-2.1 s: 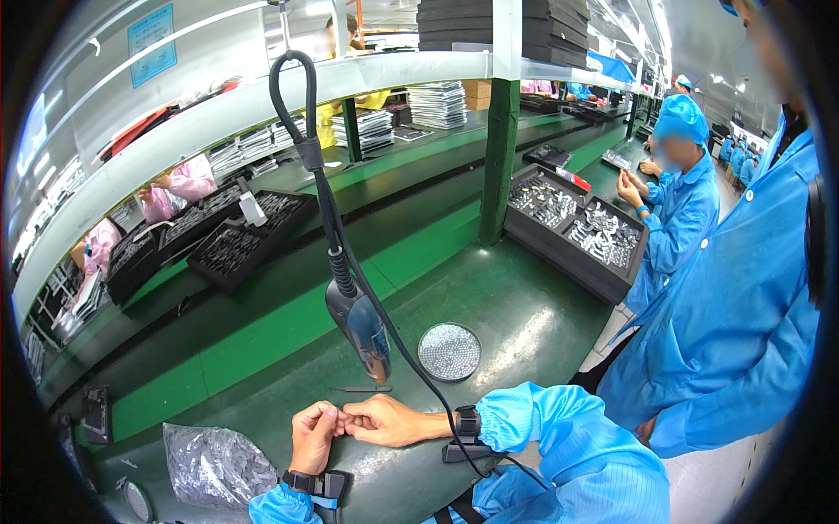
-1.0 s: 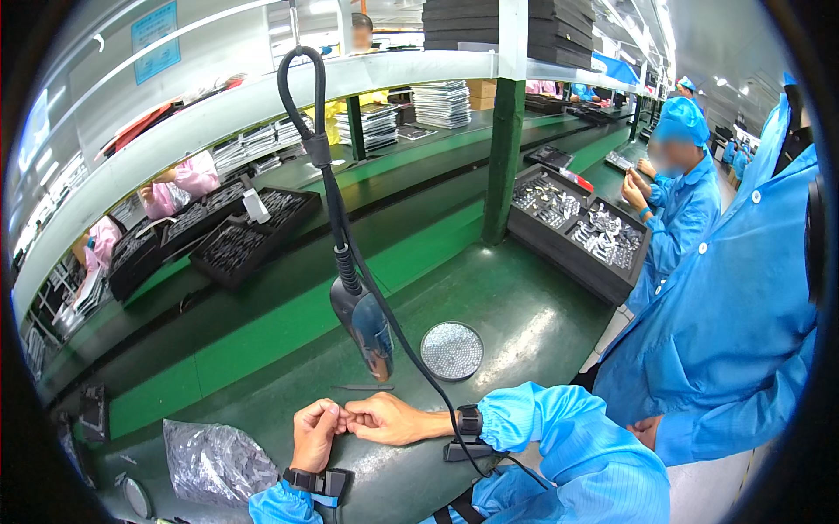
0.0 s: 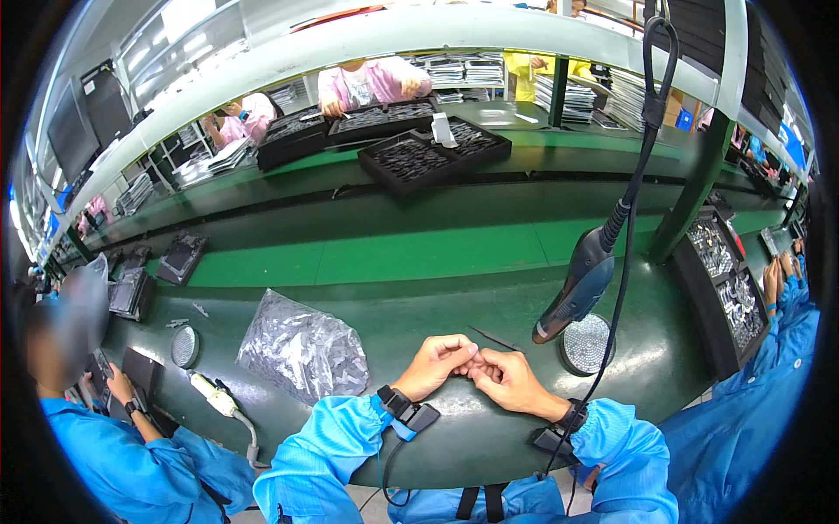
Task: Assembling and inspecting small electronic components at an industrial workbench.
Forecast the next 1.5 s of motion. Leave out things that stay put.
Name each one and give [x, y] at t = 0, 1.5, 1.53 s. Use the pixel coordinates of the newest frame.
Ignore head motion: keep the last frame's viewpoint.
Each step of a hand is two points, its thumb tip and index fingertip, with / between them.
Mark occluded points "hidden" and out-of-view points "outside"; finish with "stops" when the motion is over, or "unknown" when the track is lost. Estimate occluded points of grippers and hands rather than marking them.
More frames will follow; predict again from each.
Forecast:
right hand: [478, 380]/[473, 373] [486, 363]/[484, 363] [487, 363]/[485, 362]

